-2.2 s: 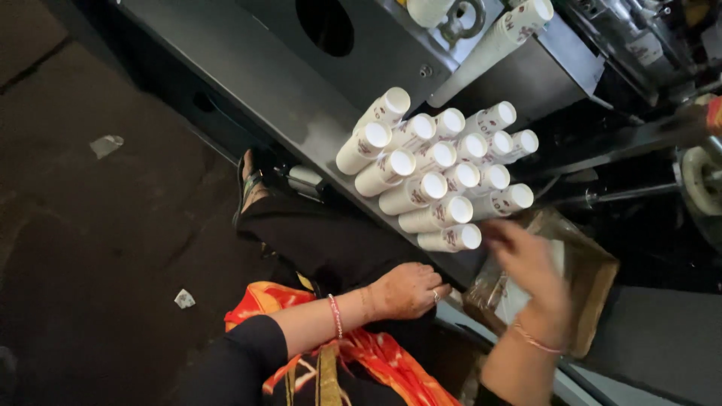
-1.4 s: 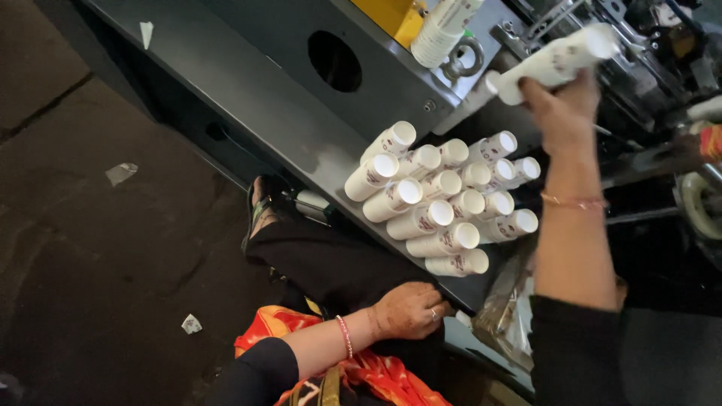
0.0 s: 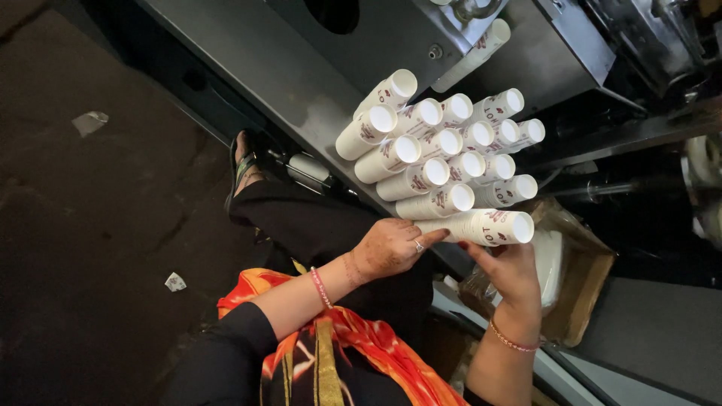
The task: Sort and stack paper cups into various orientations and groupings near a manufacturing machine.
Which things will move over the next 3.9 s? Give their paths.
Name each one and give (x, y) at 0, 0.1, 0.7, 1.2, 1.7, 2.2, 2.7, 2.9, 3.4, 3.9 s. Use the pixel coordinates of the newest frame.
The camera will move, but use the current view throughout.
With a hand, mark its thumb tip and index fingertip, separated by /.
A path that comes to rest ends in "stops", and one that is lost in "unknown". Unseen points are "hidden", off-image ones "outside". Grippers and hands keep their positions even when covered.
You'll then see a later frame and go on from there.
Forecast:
stack of white printed paper cups: (483, 228) (483, 226) (484, 223) (484, 243) (458, 213) (459, 198) (460, 196) (466, 193) (438, 196) (438, 196)
short stack of white paper cups: (431, 230) (431, 230) (431, 230) hidden hidden hidden hidden hidden (444, 221) (457, 225)
stack of white printed paper cups: (435, 203) (435, 203) (435, 203) (466, 195) (486, 183) stops
left hand: (426, 244)/(445, 229) (428, 246)/(447, 231) (413, 226)/(412, 224) (431, 222)/(434, 219) (414, 229)/(399, 228) (420, 214)/(413, 215) (426, 207)/(419, 221) (426, 205)/(416, 215) (434, 262)/(422, 264) (420, 220)/(417, 219)
right hand: (467, 243)/(476, 223) (466, 242)/(473, 223) (497, 243)/(513, 214) (491, 263)/(510, 226) (460, 227)/(495, 199) (442, 212)/(493, 176) (435, 205)/(486, 170) (446, 203)/(499, 173) (432, 232)/(466, 207) (466, 238)/(481, 219)

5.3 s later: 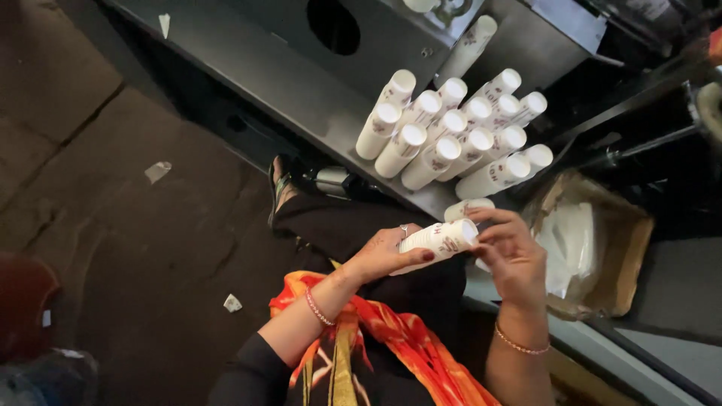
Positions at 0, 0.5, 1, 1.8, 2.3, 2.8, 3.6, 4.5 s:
stack of white printed paper cups: (437, 242) (447, 270) (437, 287) (454, 285) (453, 281) (453, 280) (478, 289) (497, 277)
left hand: (430, 257)/(426, 240) (425, 299)/(417, 263) (418, 317)/(416, 274) (422, 308)/(416, 266) (415, 298)/(416, 261) (420, 301)/(418, 266) (430, 307)/(431, 268) (429, 280)/(434, 244)
right hand: (473, 243)/(479, 234) (459, 303)/(464, 261) (451, 326)/(456, 281) (477, 322)/(481, 277) (476, 314)/(477, 268) (454, 304)/(458, 269) (469, 315)/(484, 271) (491, 298)/(507, 256)

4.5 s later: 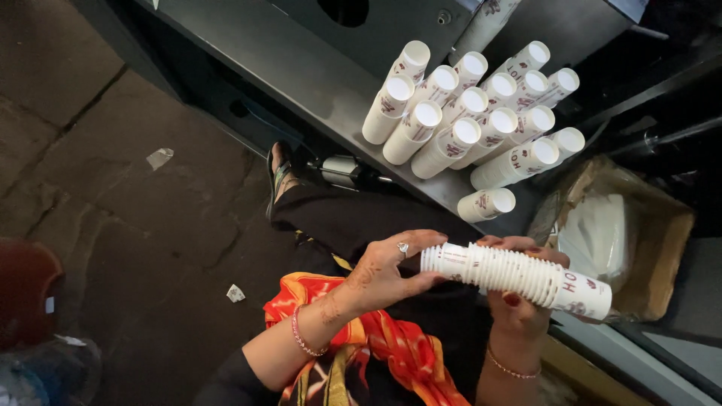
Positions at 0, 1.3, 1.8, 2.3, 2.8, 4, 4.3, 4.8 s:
stack of white printed paper cups: (513, 276) (455, 208) (446, 171) (459, 174) (459, 176) (446, 167) stops
stack of white printed paper cups: (412, 132) (412, 132) (412, 132) (428, 144) (432, 153) (419, 146) stops
single white printed paper cup: hidden (392, 213) (367, 201) (381, 193) hidden (407, 252) (455, 251) (492, 181)
left hand: (438, 279)/(443, 240) (379, 201)/(384, 204) (371, 163)/(375, 161) (396, 157)/(396, 152) (417, 178)/(408, 150) (423, 211)/(422, 216) (448, 215)/(451, 221) (475, 295)/(482, 289)
right hand: (506, 302)/(526, 255) (433, 217)/(446, 192) (424, 186)/(446, 165) (439, 194)/(456, 178) (445, 197)/(457, 180) (467, 232)/(482, 216) (445, 267)/(456, 248) (472, 187)/(498, 176)

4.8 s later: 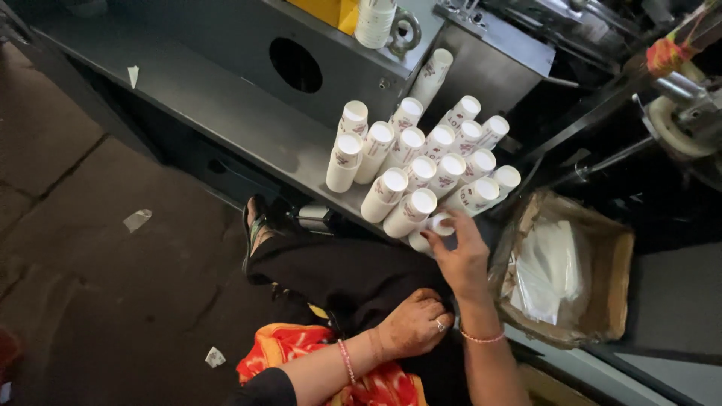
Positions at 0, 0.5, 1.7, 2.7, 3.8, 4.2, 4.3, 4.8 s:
long stack of white paper cups: hidden hidden outside (513, 267) (542, 250) (542, 255) (544, 251) (383, 241)
left hand: (444, 330)/(449, 324) (446, 321)/(455, 314) (408, 246)/(448, 252) (442, 292)/(437, 260) (442, 291)/(438, 265) (437, 288)/(440, 267) (432, 284)/(435, 264) (381, 258)/(379, 240)
right hand: (425, 231)/(444, 220) (544, 196)/(552, 181) outside (459, 292)/(463, 244) (463, 273)/(471, 242) (457, 274)/(471, 237) (458, 265)/(474, 230) (444, 1)/outside

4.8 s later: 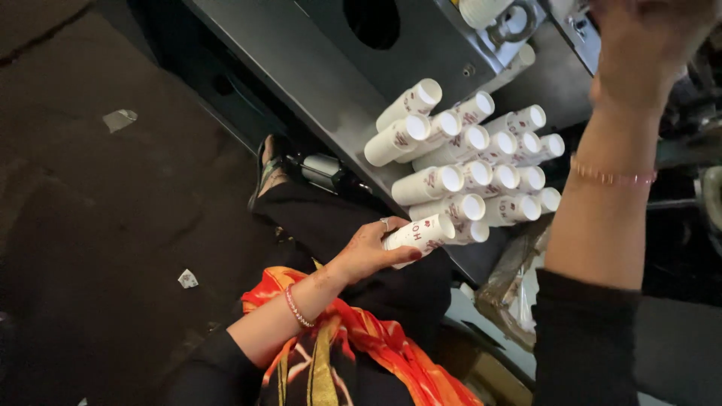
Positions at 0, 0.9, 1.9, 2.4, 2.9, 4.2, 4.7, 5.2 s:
short stack of white paper cups: (468, 232) (468, 232) (468, 232) (468, 232) (468, 232) (432, 240) (486, 219) (517, 208)
long stack of white paper cups: (420, 236) (570, 282) (599, 336) (589, 343) (547, 272) (537, 276) (614, 320) (482, 246)
left hand: (417, 253)/(413, 231) (453, 294)/(454, 248) (463, 309)/(467, 265) (461, 302)/(472, 271) (433, 258)/(437, 256) (454, 256)/(444, 272) (474, 260)/(461, 259) (411, 237)/(413, 233)
right hand: (603, 5)/outside (500, 294)/(519, 258) (510, 320)/(543, 282) (489, 323)/(512, 288) (477, 251)/(500, 227) (480, 260)/(491, 232) (516, 267)/(543, 248) (431, 247)/(446, 234)

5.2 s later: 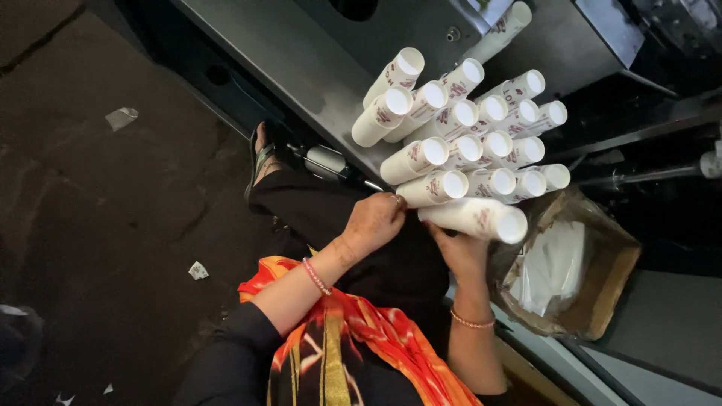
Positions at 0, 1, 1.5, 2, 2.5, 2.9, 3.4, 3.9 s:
long stack of white paper cups: (474, 218) (476, 210) (477, 208) (464, 204) (505, 210) stops
short stack of white paper cups: hidden hidden hidden (483, 277) (400, 182) (333, 74) (346, 66) (346, 66)
clear plastic sleeve: hidden hidden hidden hidden hidden (547, 259) (481, 285) (470, 299)
left hand: (403, 213)/(406, 210) (435, 229)/(454, 216) (436, 233)/(459, 223) (445, 240)/(458, 227) (383, 195)/(374, 161) (327, 86)/(307, 62) (473, 254)/(474, 252) (461, 278)/(470, 269)
right hand: (426, 223)/(441, 209) (478, 226)/(502, 197) (480, 230)/(498, 190) (459, 285)/(478, 252) (543, 257)/(546, 240) (551, 250)/(555, 246) (497, 296)/(495, 295) (468, 273)/(458, 261)

